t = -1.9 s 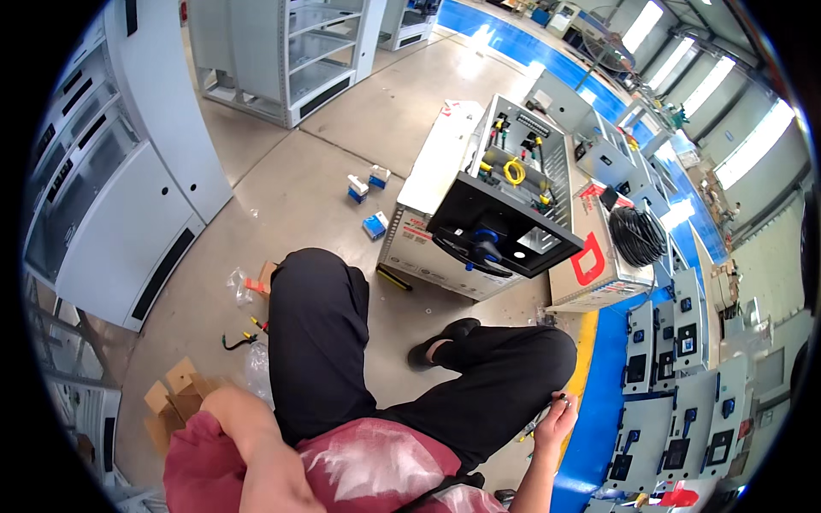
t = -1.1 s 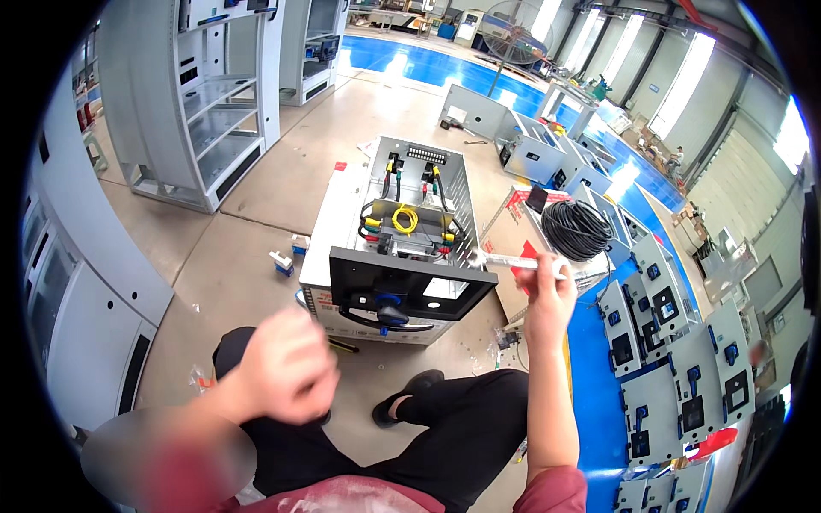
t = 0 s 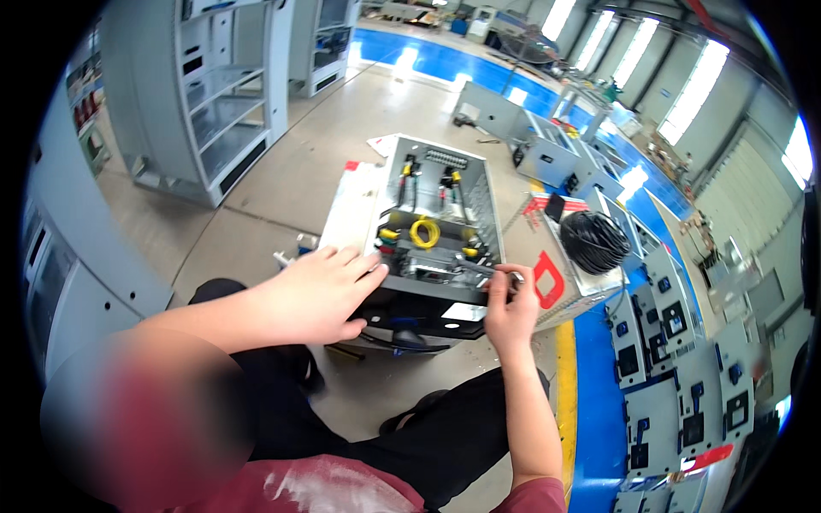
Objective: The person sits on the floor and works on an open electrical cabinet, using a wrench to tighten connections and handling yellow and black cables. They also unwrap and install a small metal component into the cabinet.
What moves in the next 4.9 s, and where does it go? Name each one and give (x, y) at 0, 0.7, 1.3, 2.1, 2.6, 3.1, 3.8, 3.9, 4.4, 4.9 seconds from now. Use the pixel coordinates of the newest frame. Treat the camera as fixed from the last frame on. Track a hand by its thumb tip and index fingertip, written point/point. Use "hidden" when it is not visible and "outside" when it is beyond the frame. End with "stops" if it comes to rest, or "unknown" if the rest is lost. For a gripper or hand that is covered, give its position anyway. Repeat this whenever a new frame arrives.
silver wrench: (485, 271) hidden hidden (514, 225) (480, 171) (506, 180) (472, 178) (466, 182) (467, 201) (467, 177)
blue-handled tool: hidden (308, 397) (288, 385) hidden hidden hidden hidden hidden hidden hidden
left hand: (361, 308)/(382, 270) (323, 416)/(314, 409) (294, 389)/(283, 384) (186, 302)/(192, 317) (436, 171)/(431, 160) (461, 186)/(461, 179) (425, 211)/(452, 197) (425, 209)/(454, 196) (421, 207)/(451, 198) (419, 207)/(449, 199)
right hand: (496, 274)/(501, 270) (552, 257)/(554, 254) (543, 263)/(544, 263) (537, 213)/(535, 216) (503, 156)/(496, 161) (530, 169)/(525, 170) (481, 179)/(484, 173) (475, 186)/(477, 182) (472, 211)/(472, 209) (477, 171)/(475, 164)

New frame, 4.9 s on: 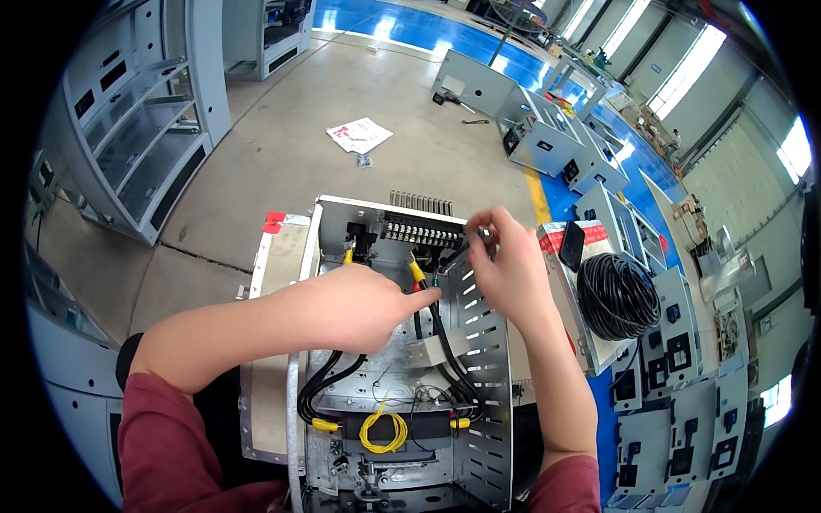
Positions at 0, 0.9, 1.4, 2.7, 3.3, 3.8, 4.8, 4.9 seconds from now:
silver wrench: (459, 254) (477, 278) (462, 276) (460, 280) (458, 282) (451, 289) (469, 248) (473, 251)
left hand: (374, 323)/(428, 292) (383, 325)/(438, 300) (383, 325)/(439, 300) (389, 329)/(442, 299) (387, 331)/(440, 299) (384, 338)/(428, 300) (374, 333)/(414, 288) (376, 333)/(414, 288)
right hand: (478, 244)/(475, 229) (485, 286)/(493, 273) (480, 288)/(480, 279) (480, 303)/(480, 291) (479, 307)/(470, 292) (470, 324)/(469, 318) (482, 240)/(494, 234) (483, 246)/(495, 239)

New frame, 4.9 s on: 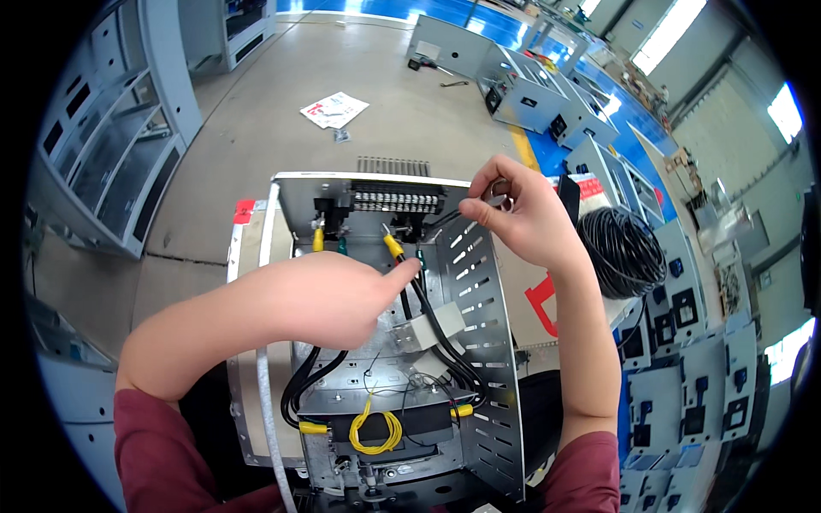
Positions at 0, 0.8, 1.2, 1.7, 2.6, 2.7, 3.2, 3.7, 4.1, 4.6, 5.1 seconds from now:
silver wrench: (455, 215) (441, 243) (435, 283) (437, 281) (438, 236) (439, 225) (468, 220) (448, 244) (449, 249) (438, 258) (441, 284)
right hand: (467, 207)/(480, 199) (456, 269)/(468, 261) (457, 293)/(454, 285) (449, 304)/(441, 284) (447, 245)/(449, 232) (450, 231)/(456, 215) (480, 223)/(486, 209) (457, 258)/(462, 244) (465, 268)/(462, 255) (471, 290)/(450, 285) (454, 322)/(441, 275)

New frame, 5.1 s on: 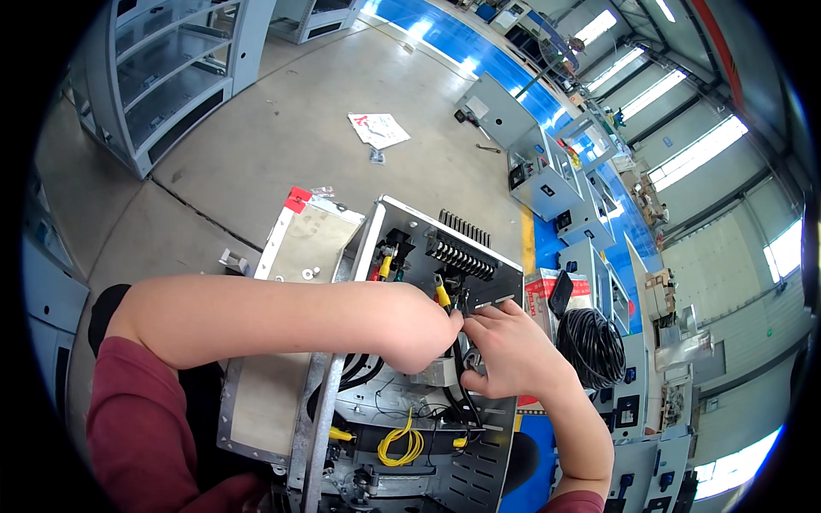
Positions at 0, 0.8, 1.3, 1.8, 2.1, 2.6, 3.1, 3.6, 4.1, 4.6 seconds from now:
silver wrench: (468, 336) (471, 318) (477, 336) (483, 313) (486, 299) (486, 275) (509, 302) (499, 306) (479, 312) (479, 288)
left hand: (405, 346)/(444, 309) (404, 342)/(415, 329) (395, 344)/(448, 322) (395, 346)/(447, 321) (389, 346)/(440, 321) (391, 343)/(441, 322) (397, 339)/(448, 314) (429, 323)/(461, 309) (437, 239)/(454, 228) (434, 257)/(444, 238)
right hand: (470, 369)/(469, 328) (450, 350)/(476, 356) (469, 365)/(486, 352) (483, 314)/(491, 266) (478, 299)/(495, 241) (491, 267)/(493, 253) (500, 306)/(494, 304) (503, 317)/(510, 312) (481, 327)/(487, 325) (492, 313)/(490, 296)

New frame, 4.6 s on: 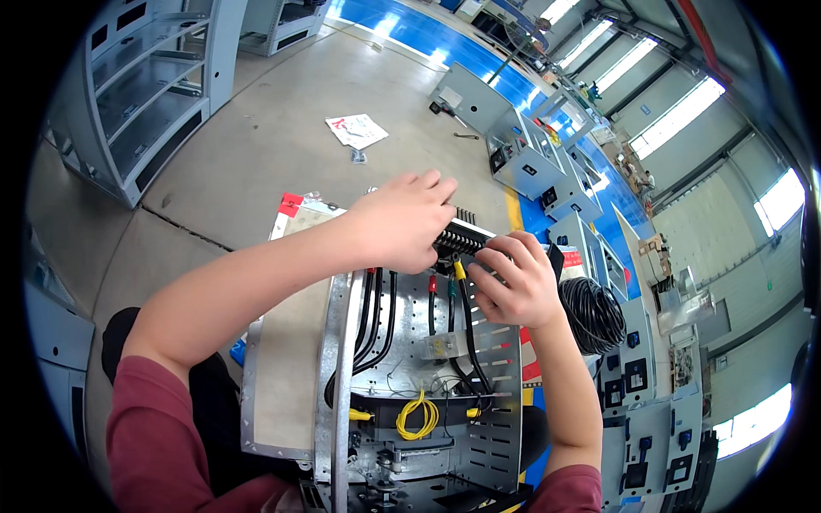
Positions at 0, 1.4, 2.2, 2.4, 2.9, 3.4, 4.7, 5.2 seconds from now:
silver wrench: (468, 263) (479, 254) (551, 303) (559, 331) (553, 341) (547, 328) (542, 311) (308, 258)
open metal electrical cabinet drawer: (426, 355) (429, 356) (421, 368) (404, 358) (404, 358) (403, 360) (417, 368) (417, 368)
left hand: (423, 240)/(430, 221) (408, 249)/(430, 219) (437, 295)/(463, 290) (428, 292)/(442, 294) (431, 265)/(448, 271) (424, 302)/(419, 283) (394, 239)/(390, 232) (308, 278)/(269, 289)
right hand: (484, 285)/(480, 268) (500, 232)/(502, 241) (581, 290)/(566, 303) (586, 314)/(568, 328) (581, 320)/(562, 335) (584, 310)/(570, 325) (589, 291)/(573, 319) (480, 228)/(471, 239)

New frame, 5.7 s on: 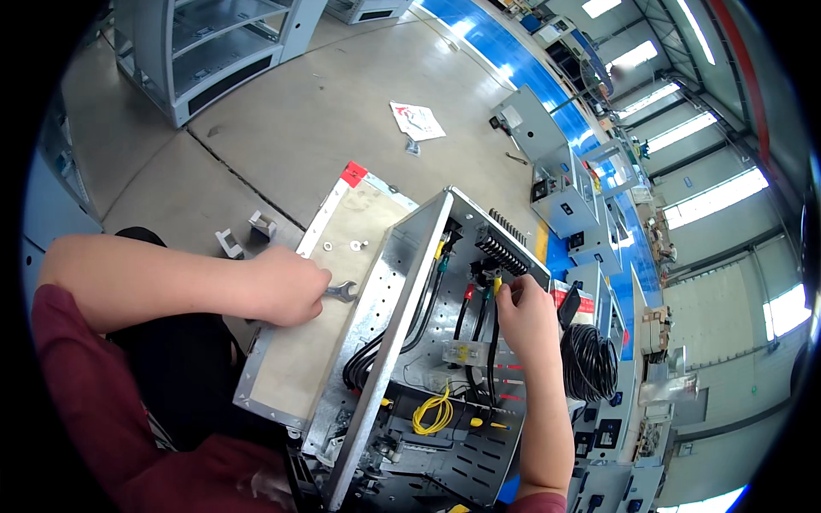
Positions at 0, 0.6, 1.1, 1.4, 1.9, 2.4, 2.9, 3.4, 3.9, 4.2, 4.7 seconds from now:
black cable with yellow ends: (494, 346) (486, 352) (488, 368) (476, 361) (476, 352) (486, 353) (482, 350) (478, 340) (477, 354) (468, 349) (469, 347)
left hand: (313, 301)/(301, 291) (370, 312)/(383, 295) (482, 291)/(468, 286) (483, 293)/(463, 285) (477, 289)/(456, 282) (488, 317)/(442, 313) (495, 313)/(476, 333) (483, 290)/(485, 313) (470, 270)/(478, 292) (464, 267)/(472, 287) (460, 262)/(467, 271)
right hand: (503, 286)/(508, 293) (489, 291)/(486, 317) (487, 308)/(485, 320) (476, 309)/(475, 324) (472, 306)/(467, 313) (495, 383)/(490, 372) (482, 374)/(489, 378) (480, 359)/(486, 371) (480, 295)/(487, 286) (476, 288)/(475, 276) (477, 282)/(472, 274)

